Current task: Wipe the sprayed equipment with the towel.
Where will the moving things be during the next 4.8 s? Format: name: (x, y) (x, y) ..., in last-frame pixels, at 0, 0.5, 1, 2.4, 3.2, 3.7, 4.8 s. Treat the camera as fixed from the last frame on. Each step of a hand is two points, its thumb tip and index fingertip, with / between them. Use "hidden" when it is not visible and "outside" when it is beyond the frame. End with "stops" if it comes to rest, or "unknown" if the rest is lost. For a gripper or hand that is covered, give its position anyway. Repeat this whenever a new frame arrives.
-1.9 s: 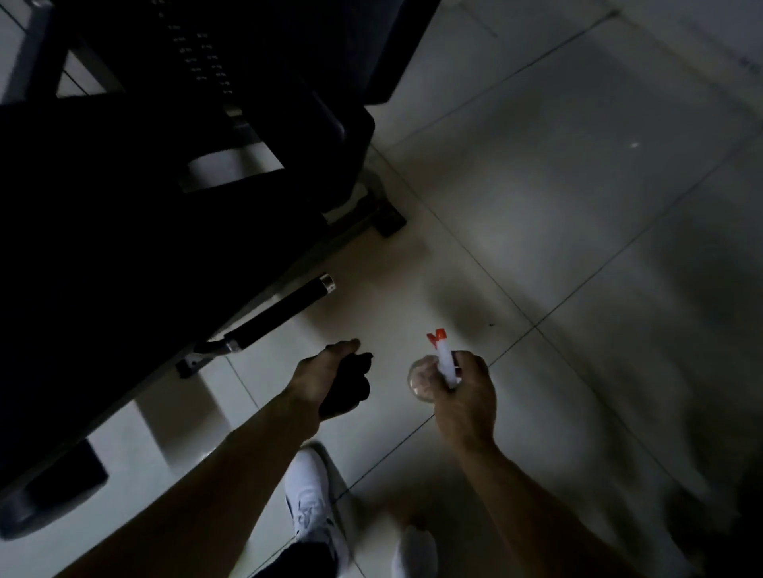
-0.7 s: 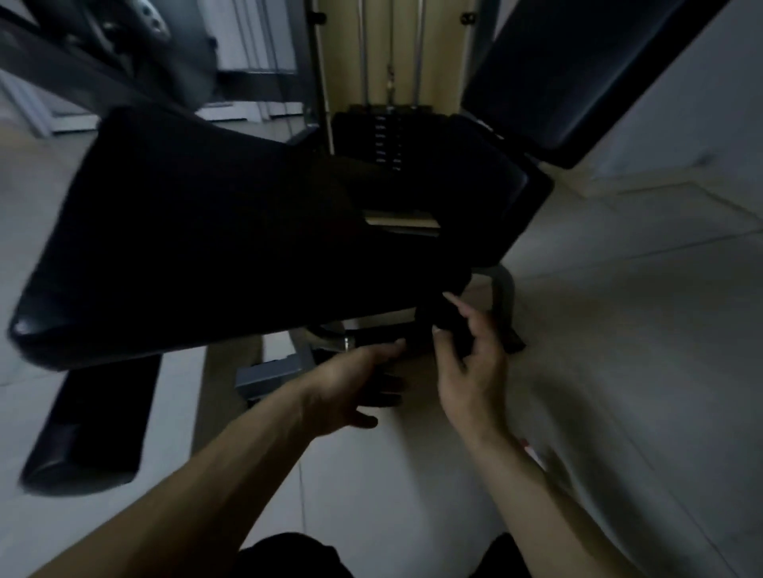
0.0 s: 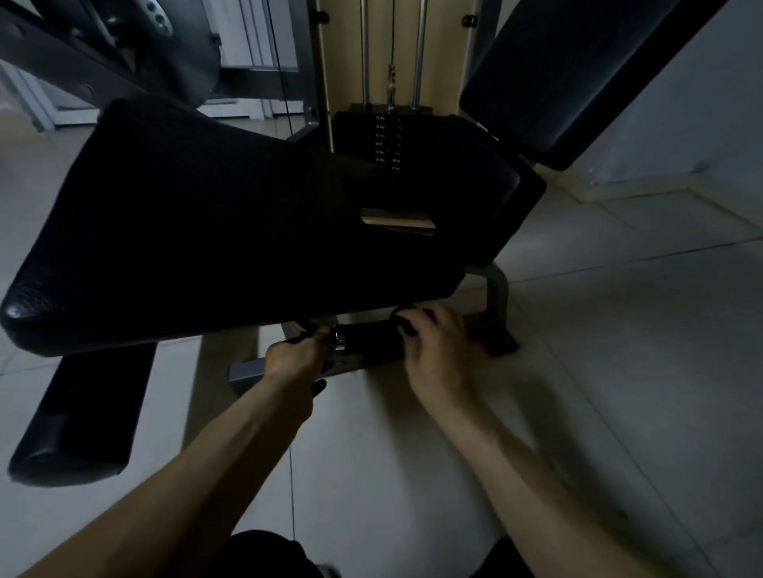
small black towel: (408, 319) (431, 306) (428, 312) (438, 361) (365, 377) (405, 312) (457, 315)
right hand: (408, 336)/(401, 313) (435, 316)/(422, 296) (433, 314)/(419, 304) (452, 350)/(472, 344) (366, 368)/(365, 355) (408, 311)/(398, 314) (465, 323)/(455, 294)

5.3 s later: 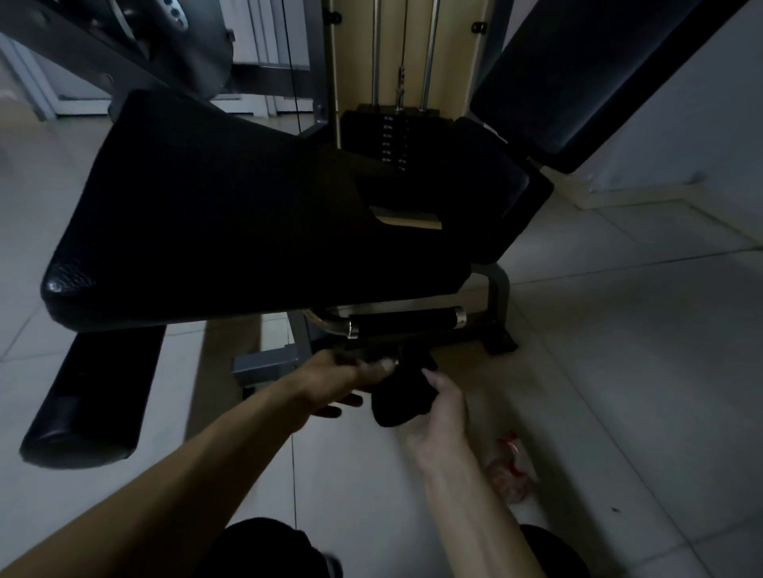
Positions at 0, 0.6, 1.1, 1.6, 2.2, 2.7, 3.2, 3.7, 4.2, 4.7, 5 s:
small black towel: (403, 389) (383, 390) (341, 329) (366, 323) (389, 320) (414, 317) (438, 314) (431, 317) (400, 324) (512, 390) (492, 413)
left hand: (387, 363)/(378, 371) (376, 359)/(371, 347) (331, 348)/(338, 342) (327, 355)/(342, 340) (334, 345)/(346, 337) (356, 346)/(355, 338) (359, 350)/(364, 338) (344, 349)/(363, 328) (360, 364)/(383, 354) (536, 387)/(527, 377) (494, 399)/(498, 405)
right hand: (419, 376)/(406, 366) (397, 367)/(387, 367) (378, 292)/(366, 318) (371, 302)/(372, 312) (404, 291)/(400, 305) unknown

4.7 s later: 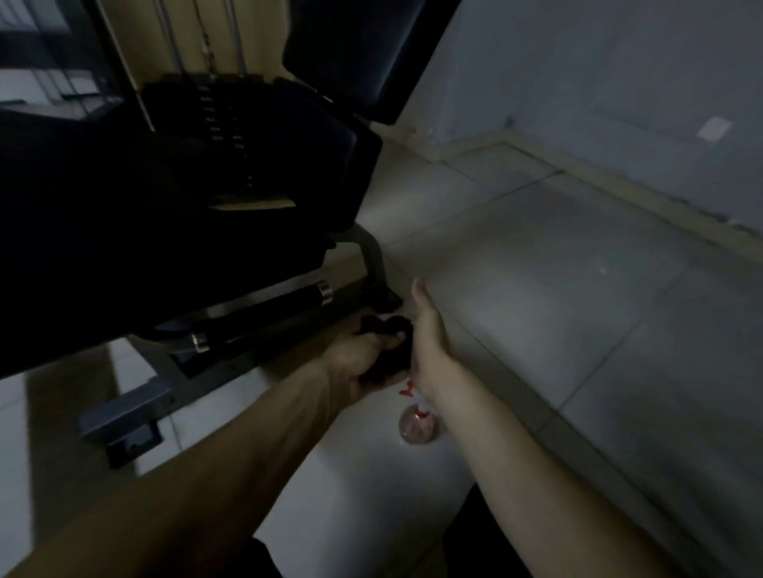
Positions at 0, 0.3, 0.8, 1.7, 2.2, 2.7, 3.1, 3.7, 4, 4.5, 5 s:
clear spray bottle with white and red trigger: (418, 416) (418, 416) (422, 377) outside outside (215, 64) (222, 63) (205, 95) (228, 97) (260, 104) (130, 69)
small black towel: (387, 347) (379, 373) (396, 352) outside (111, 49) (176, 128) (179, 110) (92, 93) (106, 87) (154, 83) (65, 65)
left hand: (406, 337)/(399, 329) (378, 360)/(382, 364) (402, 330)/(411, 337) outside (126, 26)/(134, 66) (185, 115)/(181, 137) (194, 95)/(200, 123) (92, 76)/(104, 99) (107, 79)/(116, 87) (156, 83)/(166, 81) (67, 47)/(87, 75)
right hand: (414, 274)/(376, 309) (424, 380)/(425, 381) (426, 359)/(428, 366) outside outside (197, 49)/(216, 48) (203, 51)/(218, 48) (184, 93)/(202, 101) (197, 96)/(218, 111) (232, 100)/(241, 114) (131, 58)/(121, 45)

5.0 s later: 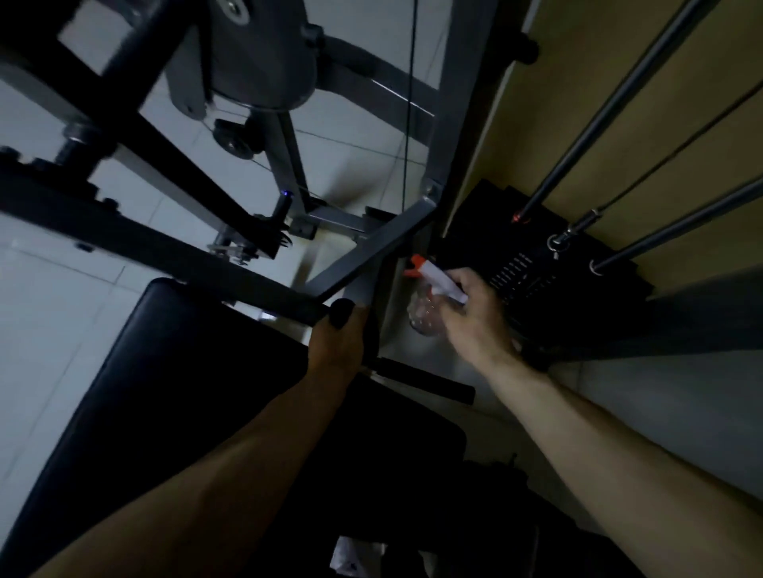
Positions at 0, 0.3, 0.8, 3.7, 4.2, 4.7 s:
clear spray bottle with white and red trigger: (430, 297) (356, 243) (337, 241) stops
small black towel: (352, 321) (307, 309) (284, 311) (424, 367) (429, 385) (462, 378)
left hand: (369, 299)/(370, 321) (316, 288)/(319, 304) (289, 286)/(295, 305) unknown
right hand: (437, 299)/(437, 286) (359, 239)/(363, 229) (329, 234)/(333, 225) (428, 382)/(417, 371) (435, 400)/(432, 389) (462, 386)/(453, 380)

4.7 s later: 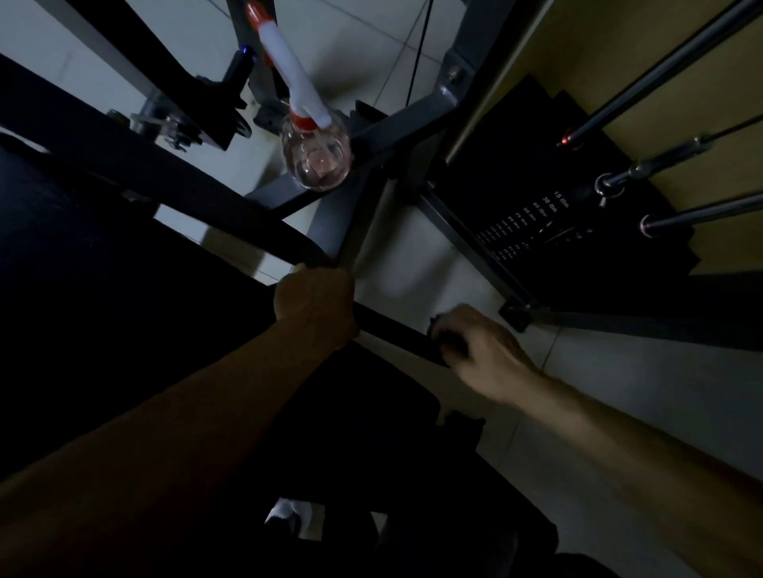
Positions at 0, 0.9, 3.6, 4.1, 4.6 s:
small black towel: (448, 340) (428, 322) (397, 306) (410, 318) (399, 335)
left hand: (346, 316)/(334, 302) (358, 323)/(341, 275) unknown
right hand: (446, 349)/(436, 340) (414, 311)/(408, 320) (392, 286)/(395, 301) (405, 287)/(412, 308) (398, 339)/(398, 321)

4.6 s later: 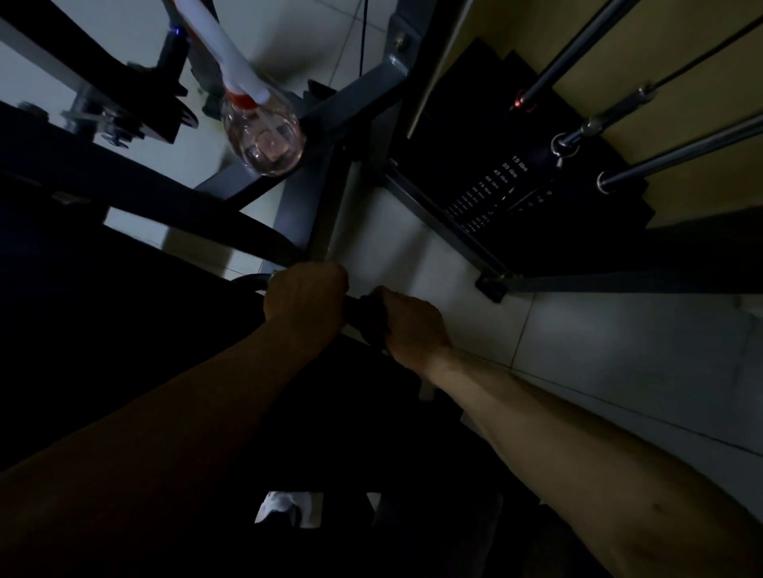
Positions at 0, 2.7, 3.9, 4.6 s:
clear spray bottle with white and red trigger: (254, 110) (254, 110) (254, 110) (541, 280)
small black towel: (373, 317) hidden (159, 155) (443, 217)
left hand: (329, 296)/(328, 290) (288, 302)/(283, 290) (174, 132)/(175, 124) (471, 212)/(460, 232)
right hand: (373, 320)/(372, 303) (369, 325)/(388, 327) (243, 145)/(288, 93) (527, 265)/(541, 220)

